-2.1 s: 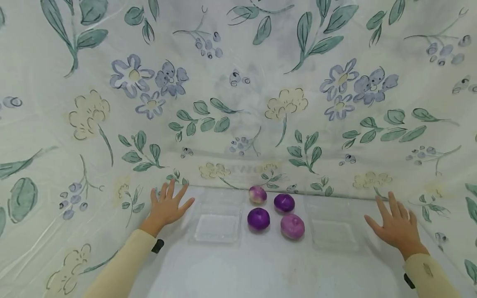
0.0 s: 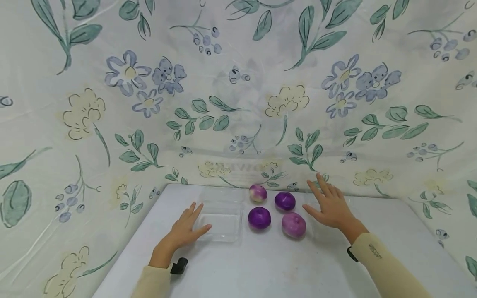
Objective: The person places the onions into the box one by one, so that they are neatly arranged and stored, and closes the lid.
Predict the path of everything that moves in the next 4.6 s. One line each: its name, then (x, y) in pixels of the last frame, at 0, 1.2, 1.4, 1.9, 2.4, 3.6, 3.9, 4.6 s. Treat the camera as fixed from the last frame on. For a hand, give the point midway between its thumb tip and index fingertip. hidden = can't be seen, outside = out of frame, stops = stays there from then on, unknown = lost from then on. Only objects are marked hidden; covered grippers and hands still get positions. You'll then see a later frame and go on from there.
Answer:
right hand: (293, 192) (269, 196) (266, 197) (260, 201) (250, 206) (239, 212) (237, 216) (237, 220)

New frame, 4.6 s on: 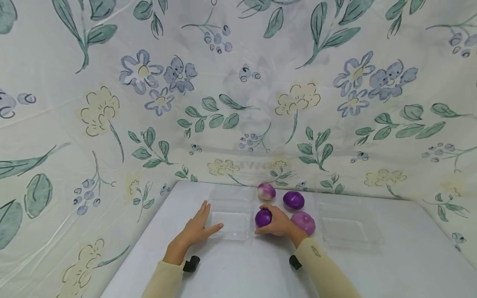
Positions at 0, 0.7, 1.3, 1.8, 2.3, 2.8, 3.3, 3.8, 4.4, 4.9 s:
dark purple onion: (265, 219) (265, 216) (265, 207) (261, 201) (250, 200) (237, 203) (229, 207) (225, 210) (221, 213) (220, 214)
right hand: (245, 218) (246, 214) (246, 205) (241, 200) (231, 200) (219, 202) (210, 206) (207, 208) (205, 209) (204, 211)

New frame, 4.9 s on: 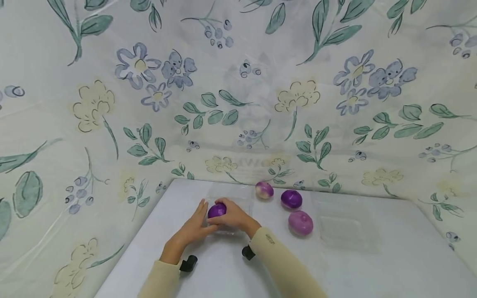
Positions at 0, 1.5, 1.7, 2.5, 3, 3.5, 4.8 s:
right hand: (201, 210) (198, 213) (198, 213) (199, 214) (199, 211) (202, 206) (210, 201)

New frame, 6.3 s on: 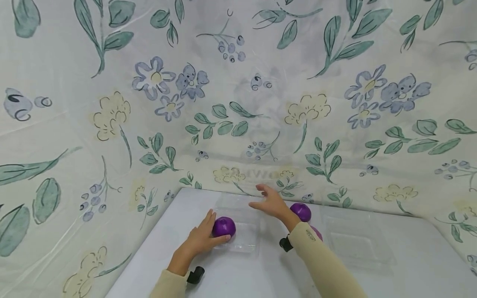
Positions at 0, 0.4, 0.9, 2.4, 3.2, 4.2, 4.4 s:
right hand: (241, 194) (246, 193) (250, 195) (252, 205) (252, 208) (253, 210) (256, 206)

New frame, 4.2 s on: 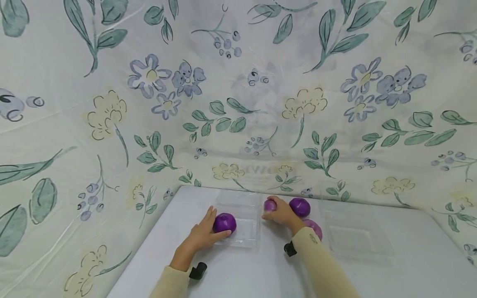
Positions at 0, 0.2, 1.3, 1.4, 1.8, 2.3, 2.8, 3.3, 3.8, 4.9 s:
pink and white onion: (271, 206) (271, 203) (271, 197) (270, 196) (264, 198) (254, 204) (249, 210) (245, 216) (244, 219) (244, 221)
right hand: (253, 206) (256, 202) (253, 195) (252, 195) (247, 196) (237, 202) (233, 209) (230, 215) (229, 218) (227, 220)

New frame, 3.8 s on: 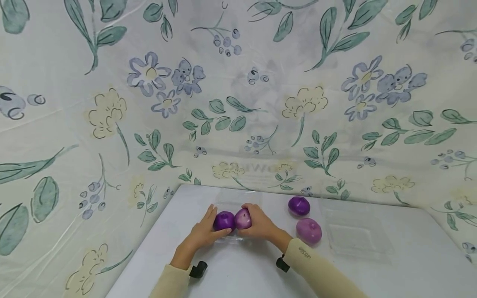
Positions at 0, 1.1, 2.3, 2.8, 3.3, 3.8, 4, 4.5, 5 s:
right hand: (228, 219) (227, 220) (226, 222) (226, 221) (226, 220) (226, 219) (226, 219) (227, 215) (232, 207)

